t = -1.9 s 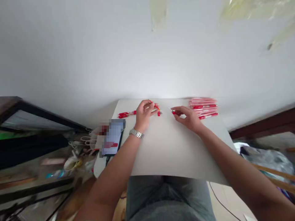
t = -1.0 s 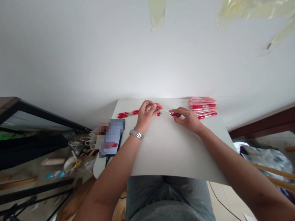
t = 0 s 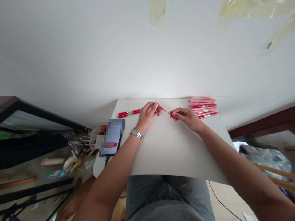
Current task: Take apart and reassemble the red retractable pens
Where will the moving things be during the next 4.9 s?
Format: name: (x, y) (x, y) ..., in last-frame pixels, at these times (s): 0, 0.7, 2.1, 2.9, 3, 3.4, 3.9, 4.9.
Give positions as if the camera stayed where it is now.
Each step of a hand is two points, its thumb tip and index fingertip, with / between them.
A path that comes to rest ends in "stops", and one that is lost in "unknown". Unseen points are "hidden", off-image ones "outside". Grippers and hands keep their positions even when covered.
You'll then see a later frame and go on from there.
red ink refill: (160, 107) (162, 108) (155, 104) (155, 103) (156, 103) (158, 104) (162, 107) (165, 109)
left hand: (158, 105)/(158, 106) (159, 105)/(159, 107) (150, 101)/(150, 103) (150, 100)/(150, 102) (150, 100)/(150, 102) (152, 102)/(153, 102) (157, 104)/(158, 104) (161, 107)/(162, 106)
right hand: (173, 114)/(171, 115) (173, 116)/(171, 115) (177, 109)/(179, 107) (176, 112)/(174, 108) (176, 113)/(173, 109) (175, 113)/(172, 110) (174, 115)/(170, 111) (173, 115)/(172, 113)

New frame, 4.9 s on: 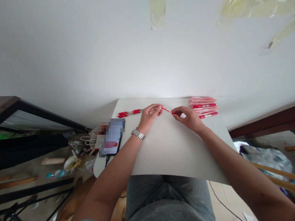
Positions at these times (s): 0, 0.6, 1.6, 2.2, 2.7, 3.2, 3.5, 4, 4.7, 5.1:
clear pen barrel: (154, 112) (154, 112) (154, 112) (154, 112) (154, 112) (154, 112) (154, 112) (155, 110) (153, 105) (151, 103)
left hand: (161, 107)/(163, 106) (161, 107)/(162, 106) (155, 104)/(157, 104) (156, 111)/(157, 106) (157, 116)/(157, 108) (157, 116)/(157, 109) (156, 116)/(157, 108) (155, 113)/(157, 106) (156, 106)/(154, 102) (152, 103)/(149, 101)

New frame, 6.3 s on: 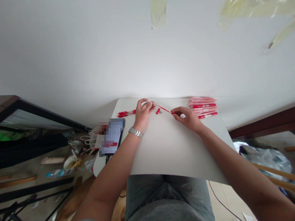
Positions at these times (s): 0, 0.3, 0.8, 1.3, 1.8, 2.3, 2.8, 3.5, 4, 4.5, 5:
clear pen barrel: (151, 103) (152, 103) (155, 104) (159, 107) (163, 109) (164, 110) (164, 109) (164, 107) stops
left hand: (152, 102)/(147, 101) (154, 103)/(149, 101) (156, 104)/(153, 103) (160, 107)/(158, 106) (162, 108)/(160, 107) (162, 108)/(162, 108) (162, 107)/(161, 107) (160, 105)/(159, 105) stops

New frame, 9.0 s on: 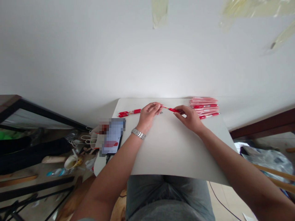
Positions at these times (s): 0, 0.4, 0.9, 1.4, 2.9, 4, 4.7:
red rubber grip sleeve: hidden hidden hidden hidden (159, 111) (154, 104) (151, 103)
left hand: (161, 105)/(161, 105) (161, 105)/(160, 106) (163, 107)/(163, 106) (163, 108)/(163, 106) (159, 114)/(162, 108) (156, 106)/(155, 101) (151, 101)/(148, 101)

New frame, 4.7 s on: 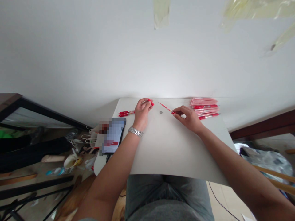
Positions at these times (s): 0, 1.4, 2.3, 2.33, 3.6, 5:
red rubber grip sleeve: (151, 103) (158, 105) (162, 108) (162, 108) (163, 106) (164, 104)
left hand: (151, 101)/(148, 101) (159, 105)/(155, 103) (162, 108)/(160, 107) (162, 108)/(161, 107) (162, 108)/(159, 105) (163, 115)/(161, 112)

